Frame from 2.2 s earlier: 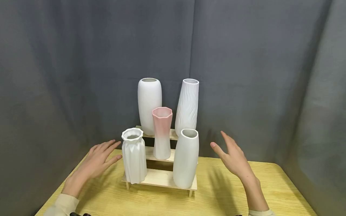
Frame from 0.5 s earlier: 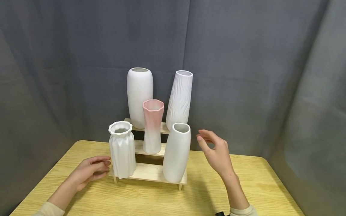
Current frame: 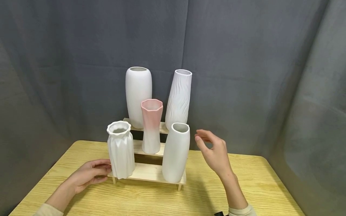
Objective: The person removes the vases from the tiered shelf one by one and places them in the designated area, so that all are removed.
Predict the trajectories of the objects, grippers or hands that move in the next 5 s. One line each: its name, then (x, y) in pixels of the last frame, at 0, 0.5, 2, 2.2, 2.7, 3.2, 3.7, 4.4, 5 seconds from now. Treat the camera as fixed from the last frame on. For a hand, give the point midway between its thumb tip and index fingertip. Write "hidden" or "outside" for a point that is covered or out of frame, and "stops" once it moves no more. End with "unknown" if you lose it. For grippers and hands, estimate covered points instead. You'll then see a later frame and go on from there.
right hand: (196, 133) (194, 133) (180, 139) (179, 140) (179, 139) (180, 140) (179, 142) (180, 141) (184, 140)

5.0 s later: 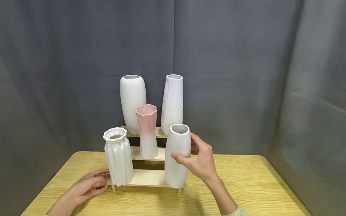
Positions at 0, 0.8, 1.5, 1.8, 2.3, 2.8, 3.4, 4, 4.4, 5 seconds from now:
smooth white oval vase: (178, 156) (196, 147) (208, 140) (211, 140) (218, 141) (230, 141) (245, 143) (249, 147) stops
right hand: (179, 142) (197, 133) (209, 129) (212, 129) (217, 129) (229, 130) (243, 133) (247, 136) (251, 136) (256, 130)

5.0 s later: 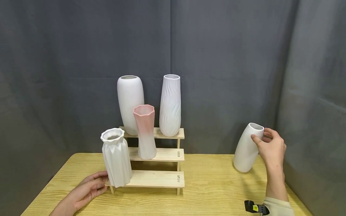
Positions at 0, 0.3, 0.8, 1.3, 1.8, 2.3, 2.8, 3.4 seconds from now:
right hand: (255, 130) (249, 125) (223, 124) (205, 128) (193, 133) (179, 142) (161, 151) (140, 153)

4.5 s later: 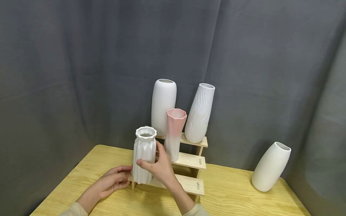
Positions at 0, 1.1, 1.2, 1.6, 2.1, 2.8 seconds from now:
white ribbed vase with scalloped rim: (144, 156) (144, 156) (145, 155) (146, 155) (148, 151) (162, 144)
right hand: (148, 147) (145, 152) (146, 152) (146, 151) (149, 149) (161, 143)

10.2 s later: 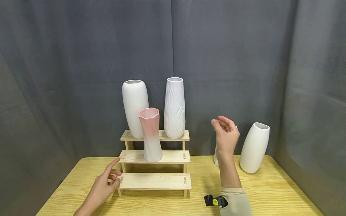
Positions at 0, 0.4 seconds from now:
right hand: (214, 118) (198, 120)

